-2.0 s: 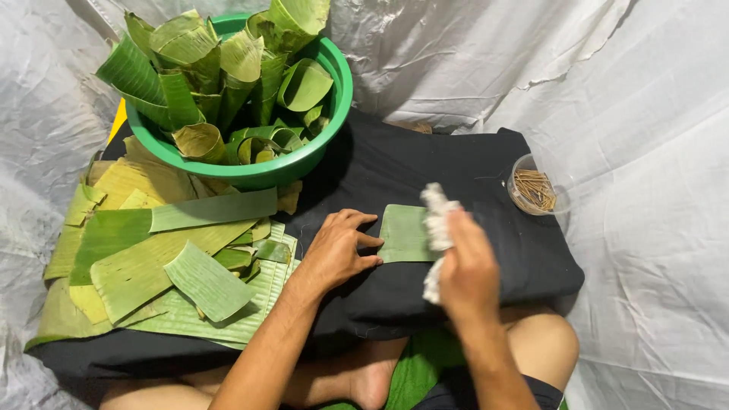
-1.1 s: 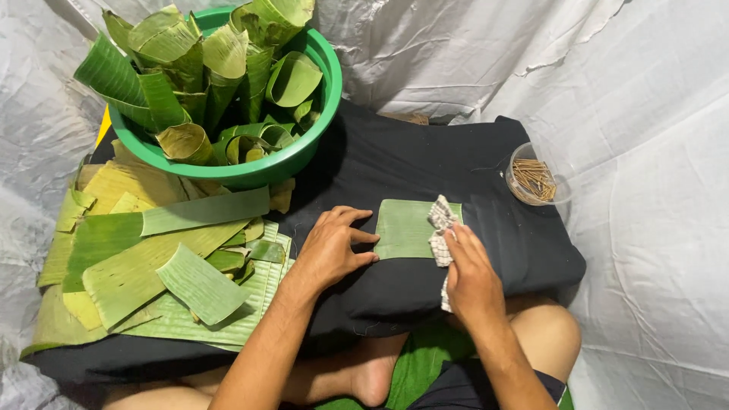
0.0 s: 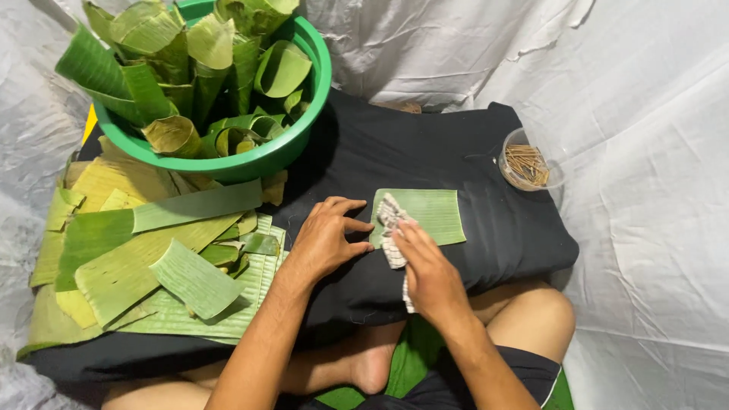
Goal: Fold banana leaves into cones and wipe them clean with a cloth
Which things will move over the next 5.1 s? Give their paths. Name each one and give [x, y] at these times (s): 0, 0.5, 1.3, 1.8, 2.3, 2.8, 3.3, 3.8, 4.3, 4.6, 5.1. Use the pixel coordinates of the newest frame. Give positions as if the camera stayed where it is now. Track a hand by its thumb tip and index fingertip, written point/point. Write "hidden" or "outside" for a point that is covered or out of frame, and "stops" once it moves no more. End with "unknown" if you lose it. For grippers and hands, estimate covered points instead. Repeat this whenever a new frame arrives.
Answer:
small rectangular banana leaf piece: [418, 216] [418, 216] [418, 216] [418, 216] [418, 216] [418, 219] [415, 219] [416, 181] [407, 237] [398, 233] [398, 233]
white checkered cloth: [394, 239] [480, 233] [416, 216] [490, 205] [544, 209] [573, 254] [573, 254] [573, 254] [573, 254] [510, 216] [412, 197]
left hand: [368, 249]/[371, 230] [369, 248]/[373, 229] [372, 247]/[372, 232] [372, 246]/[377, 229] [376, 240]/[377, 232] [381, 208]/[379, 192] [382, 202]/[376, 199] [373, 198]/[374, 194] [388, 269]/[376, 265] [371, 264]/[358, 233] [370, 266]/[352, 229]
right hand: [411, 260]/[391, 235] [484, 255]/[469, 230] [399, 241]/[387, 217] [466, 233]/[454, 210] [506, 238]/[501, 211] [463, 203]/[457, 190] [453, 202]/[450, 197] [456, 190]/[451, 185] [462, 246]/[451, 238] [487, 230]/[486, 209] [454, 204]/[439, 183]

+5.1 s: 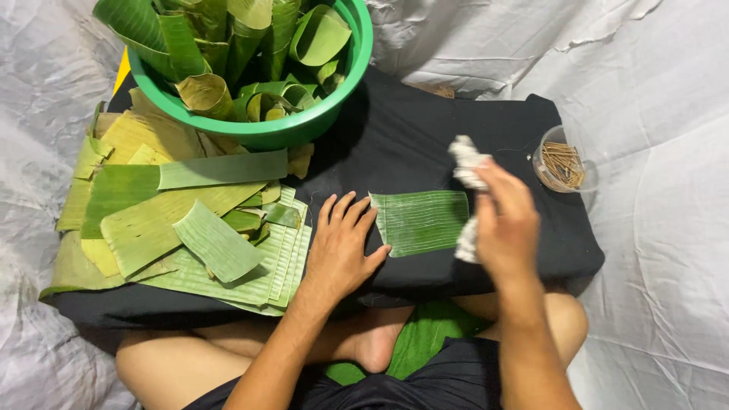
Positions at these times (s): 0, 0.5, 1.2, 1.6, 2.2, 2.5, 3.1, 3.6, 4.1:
white checkered cloth: [469, 186] [386, 191] [467, 193] [444, 198] [422, 201] [468, 201] [452, 211] [436, 219] [492, 220]
right hand: [485, 197]/[473, 173] [395, 223]/[381, 201] [475, 217]/[461, 196] [469, 210]/[453, 184] [429, 235]/[410, 214] [472, 228]/[456, 209] [463, 223]/[441, 196] [435, 250]/[412, 228] [483, 241]/[468, 218]

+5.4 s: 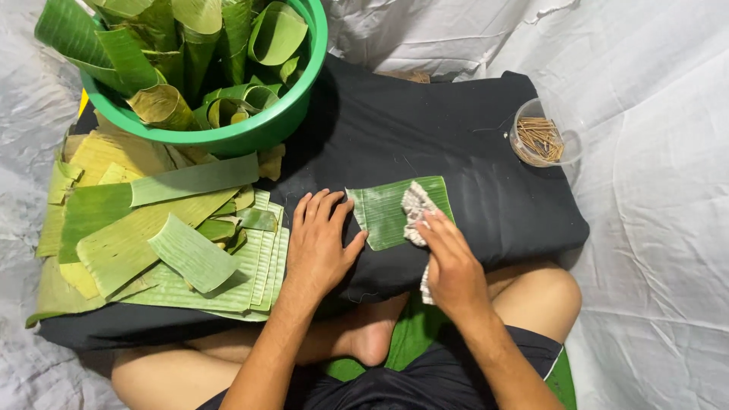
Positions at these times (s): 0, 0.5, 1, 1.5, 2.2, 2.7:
white checkered cloth: [418, 224] [448, 221] [383, 200] [397, 195] [480, 184] [504, 188]
right hand: [437, 246]/[417, 226] [467, 241]/[446, 221] [408, 218]/[383, 191] [415, 217]/[396, 194] [497, 199]/[483, 173] [508, 211]/[505, 184]

